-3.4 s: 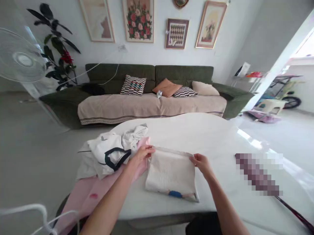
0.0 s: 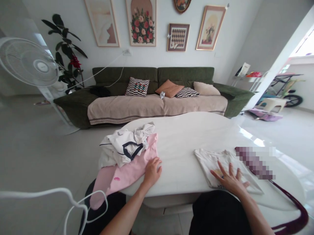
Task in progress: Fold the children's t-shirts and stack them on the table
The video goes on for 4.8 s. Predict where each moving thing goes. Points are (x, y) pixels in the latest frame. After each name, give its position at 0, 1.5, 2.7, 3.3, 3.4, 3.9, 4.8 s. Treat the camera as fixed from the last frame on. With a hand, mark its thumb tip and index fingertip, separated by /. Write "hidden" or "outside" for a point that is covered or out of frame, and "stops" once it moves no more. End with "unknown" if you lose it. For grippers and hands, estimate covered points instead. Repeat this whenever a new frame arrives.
white number 7 jersey with navy collar: (123, 146) (164, 156) (177, 135) (178, 160) (177, 164) (168, 170) (169, 171)
left hand: (160, 167)/(163, 162) (152, 142)/(150, 143) (131, 112)/(130, 110) (118, 109)/(115, 109) (129, 113)/(127, 112) (156, 152)/(155, 143) (134, 134)/(134, 134)
right hand: (213, 175)/(214, 164) (187, 138)/(187, 142) (245, 120)/(241, 116) (247, 107)/(253, 113) (227, 107)/(233, 113) (171, 156)/(172, 146) (148, 196)/(140, 190)

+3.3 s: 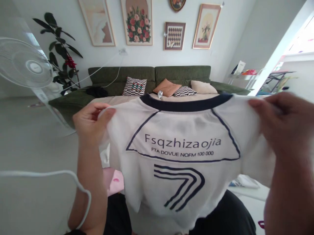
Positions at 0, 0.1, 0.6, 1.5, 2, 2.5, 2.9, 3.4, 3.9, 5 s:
white number 7 jersey with navy collar: (177, 160) (175, 163) (166, 169) (168, 168) (174, 166) (177, 167) (175, 169) (177, 168) (165, 169) (169, 168)
left hand: (114, 112)/(112, 111) (125, 114)/(124, 114) (154, 153)/(153, 144) (132, 135)/(132, 135) (147, 124)/(146, 125) (166, 137)/(166, 133) (164, 150)/(162, 143) unknown
right hand: (241, 106)/(247, 112) (222, 106)/(229, 112) (170, 156)/(170, 146) (147, 197)/(139, 192) (163, 191)/(157, 184) (165, 193)/(162, 185) (179, 194)/(176, 192) (196, 145)/(198, 148) (166, 137)/(166, 136) (195, 189)/(194, 186)

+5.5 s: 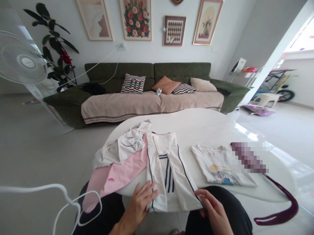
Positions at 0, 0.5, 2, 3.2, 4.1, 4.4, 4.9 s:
white number 7 jersey with navy collar: (168, 171) (165, 178) (173, 161) (168, 180) (222, 157) (219, 164) (220, 165)
left hand: (145, 207)/(159, 192) (147, 193)/(153, 191) (153, 146)/(157, 140) (152, 195)/(148, 191) (204, 156)/(201, 145) (207, 164)/(197, 152) (208, 166)/(206, 159)

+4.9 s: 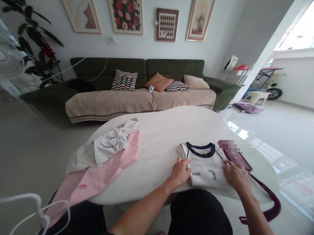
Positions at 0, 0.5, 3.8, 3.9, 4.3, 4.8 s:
light gray t-shirt with blue lettering: (113, 141) (113, 141) (143, 171) (142, 171) (129, 167) (133, 193)
left hand: (191, 167)/(191, 160) (205, 182)/(194, 156) (105, 178)/(116, 169) (109, 184)/(120, 171) (142, 210)/(137, 172) outside
right hand: (225, 164)/(226, 159) (202, 164)/(211, 155) unknown

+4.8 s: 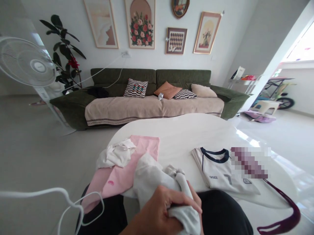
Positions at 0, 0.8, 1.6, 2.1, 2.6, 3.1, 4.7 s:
light gray t-shirt with blue lettering: (162, 186) (158, 164) (156, 181) (163, 178) (180, 144) (163, 152) (167, 159)
left hand: (188, 221)/(200, 217) (139, 152)/(144, 152) (135, 182)/(140, 179) (129, 173)/(131, 163) (101, 136)/(101, 126) (128, 107)/(128, 98) unknown
right hand: (182, 193)/(178, 182) (173, 200)/(168, 197) (188, 197)/(183, 195) (214, 179)/(214, 163) unknown

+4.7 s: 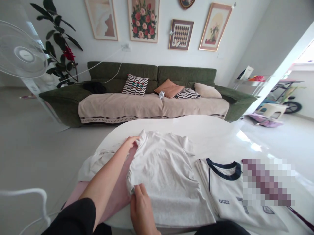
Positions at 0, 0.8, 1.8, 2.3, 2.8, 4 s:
light gray t-shirt with blue lettering: (167, 178) (167, 178) (171, 177) (174, 179) (171, 178) (175, 180)
right hand: (138, 201)/(130, 194) (136, 203)/(127, 197) (153, 200)/(149, 200) (155, 213)/(150, 197) (150, 211)/(147, 198) (188, 141)/(191, 142)

